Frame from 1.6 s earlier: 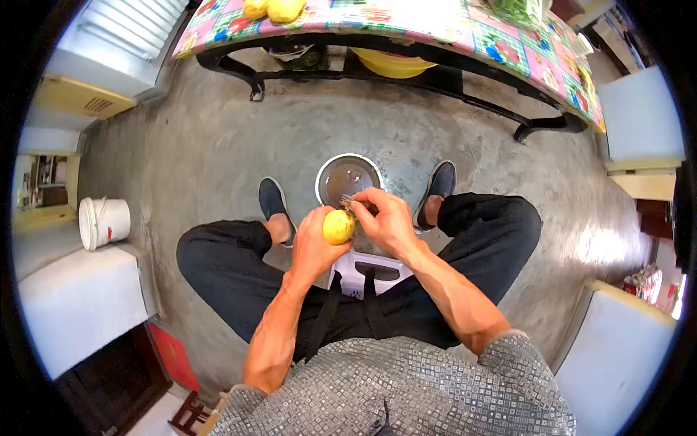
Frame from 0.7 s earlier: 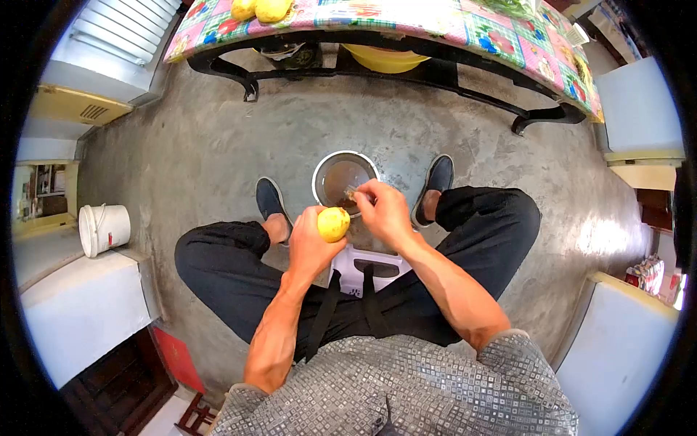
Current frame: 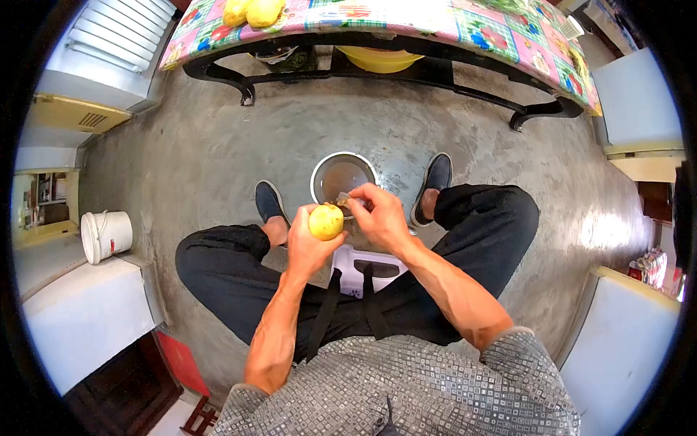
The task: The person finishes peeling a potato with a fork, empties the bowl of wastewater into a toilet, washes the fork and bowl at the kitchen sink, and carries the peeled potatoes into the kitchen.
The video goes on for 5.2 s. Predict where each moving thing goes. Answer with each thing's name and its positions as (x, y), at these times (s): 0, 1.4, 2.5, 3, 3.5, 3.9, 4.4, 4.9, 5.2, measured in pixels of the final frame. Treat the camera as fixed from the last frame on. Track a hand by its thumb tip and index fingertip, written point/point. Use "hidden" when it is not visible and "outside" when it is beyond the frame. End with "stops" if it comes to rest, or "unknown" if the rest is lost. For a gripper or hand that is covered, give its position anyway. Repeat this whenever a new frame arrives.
right hand: (351, 202)/(354, 197) (342, 217)/(340, 211) (351, 200)/(351, 193) (354, 196)/(358, 191) (345, 220)/(348, 213) (348, 219)/(347, 215) (347, 222)/(347, 217) stops

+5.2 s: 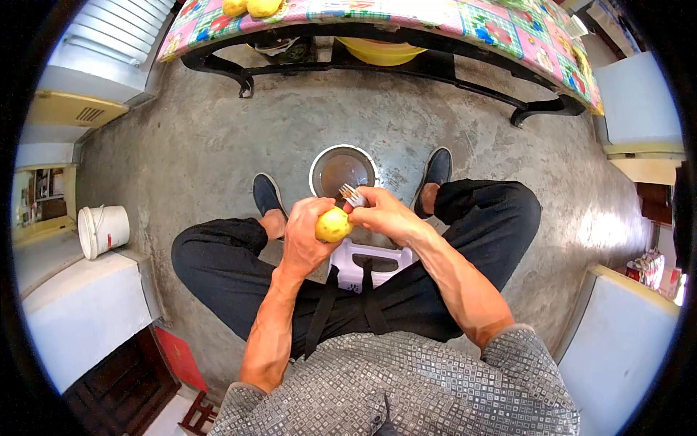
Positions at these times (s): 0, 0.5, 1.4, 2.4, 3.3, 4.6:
peeled yellow potato: (332, 226) (328, 220) (330, 217) (328, 226) (310, 207) (342, 174)
metal fork: (355, 197) (356, 196) (353, 197) (339, 197) (350, 202) (372, 146)
left hand: (343, 231)/(332, 206) (345, 233)/(327, 202) (348, 234)/(332, 195) (313, 200)/(343, 202) (291, 189)/(319, 186) (330, 174)/(333, 182)
right hand: (348, 217)/(350, 215) (351, 213)/(347, 213) (346, 215)/(350, 206) (345, 199)/(342, 198) (363, 213)/(360, 204) (382, 153)/(378, 142)

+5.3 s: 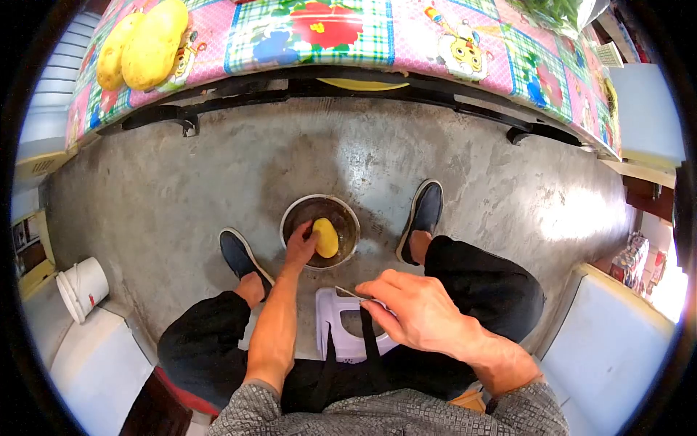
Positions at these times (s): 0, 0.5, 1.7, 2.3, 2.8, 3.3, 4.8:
peeled yellow potato: (325, 238) (319, 235) (312, 282) (310, 297) (185, 247) (73, 102) (82, 94)
metal fork: (357, 295) (355, 300) (388, 302) (376, 308) (374, 316) (362, 309) (341, 318)
left hand: (321, 236)/(314, 228) (332, 247)/(305, 226) (292, 279)/(325, 267) (291, 295)/(317, 286) (179, 274)/(179, 239) (75, 96)/(71, 99) (314, 299)/(311, 283)
right hand: (373, 309)/(368, 294) (371, 313)/(368, 297) (388, 313)/(390, 298) (381, 323)/(376, 307) (376, 328)/(379, 314) (366, 322)/(367, 307) (351, 338)/(356, 337)

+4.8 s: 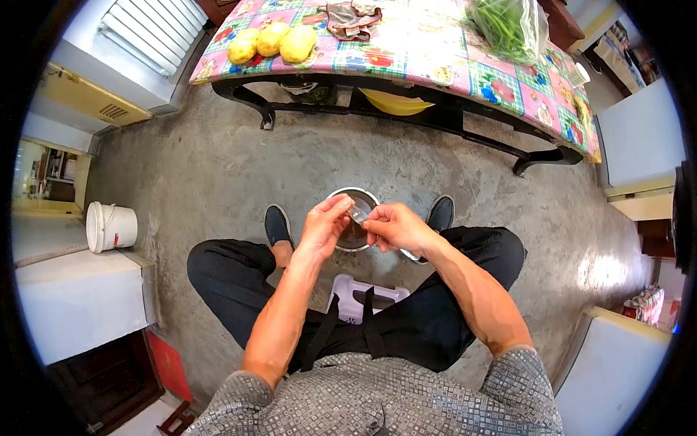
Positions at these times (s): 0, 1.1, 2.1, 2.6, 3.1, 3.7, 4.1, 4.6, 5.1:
metal fork: (360, 217) (381, 195) (385, 193) (382, 185) (380, 183) (410, 152) (404, 163) (362, 182) (151, 145)
round metal bowl: (352, 218) (352, 218) (352, 218) (352, 225) (355, 218) (356, 180) (332, 172) (295, 165) (166, 139)
left hand: (346, 200)/(346, 195) (337, 228)/(335, 228) (334, 225)/(331, 225) (320, 238)/(320, 235) (333, 230)/(333, 228) (327, 198)/(330, 194) (297, 178)/(302, 177) (258, 176)/(265, 174) (126, 186)/(133, 182)
right hand: (365, 225)/(369, 231) (383, 202)/(381, 197) (381, 196)/(377, 189) (381, 192)/(378, 186) (381, 192)/(378, 185) (395, 166)/(391, 165) (380, 158)/(385, 183) (344, 186)/(347, 189) (137, 163)/(143, 177)

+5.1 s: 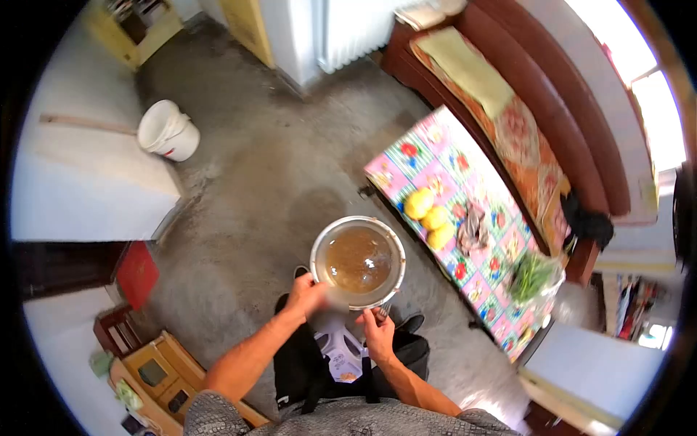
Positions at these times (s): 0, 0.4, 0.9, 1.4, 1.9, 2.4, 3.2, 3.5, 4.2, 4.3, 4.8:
metal fork: (380, 313) (289, 271) (230, 155) (236, 49) (212, 10) outside outside outside outside outside outside
round metal bowl: (357, 263) (162, 212) (111, 71) outside outside outside outside outside outside outside outside
yellow door with lotus picture: (246, 24) (246, 24) (246, 24) (246, 24) (246, 24) outside outside outside outside stops
left hand: (327, 284)/(330, 281) (243, 258)/(247, 256) (178, 164)/(184, 167) (144, 54)/(144, 62) outside outside (128, 0)/(131, 3) (110, 19)/(113, 23) (123, 50)/(127, 48) (140, 35)/(144, 34) outside
right hand: (366, 311)/(363, 315) (268, 271)/(272, 270) (221, 158)/(218, 163) (225, 55)/(223, 56) (202, 18)/(196, 20) outside outside outside outside outside outside

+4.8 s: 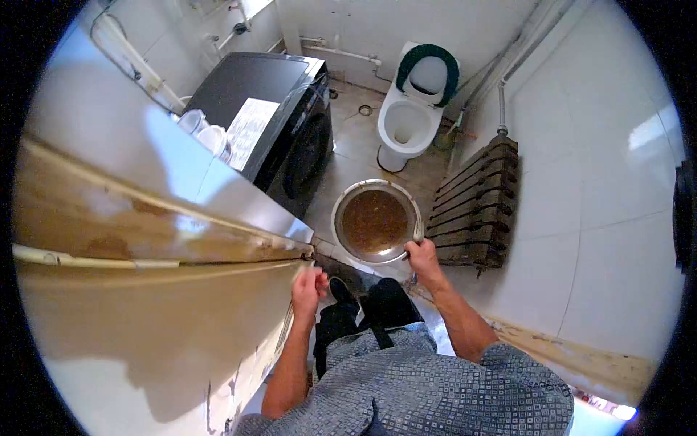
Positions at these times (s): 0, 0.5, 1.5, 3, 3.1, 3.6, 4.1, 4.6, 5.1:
metal fork: (418, 234) (436, 193) (447, 128) (452, 111) (453, 111) (458, 112) (454, 111) stops
round metal bowl: (376, 221) (394, 180) (409, 114) (418, 96) (419, 96) (423, 95) (419, 95) stops
left hand: (311, 268)/(321, 273) (357, 154)/(357, 152) (417, 80)/(418, 78) (427, 76)/(431, 73) (429, 74)/(430, 72) (415, 97)/(420, 94) (431, 92)/(434, 90) (417, 83)/(422, 80) (416, 88)/(419, 85)
right hand: (408, 244)/(406, 248) (425, 199)/(424, 205) (440, 129)/(437, 132) (446, 110)/(444, 113) (447, 110)/(444, 114) (450, 110)/(445, 112) (447, 109)/(442, 112) stops

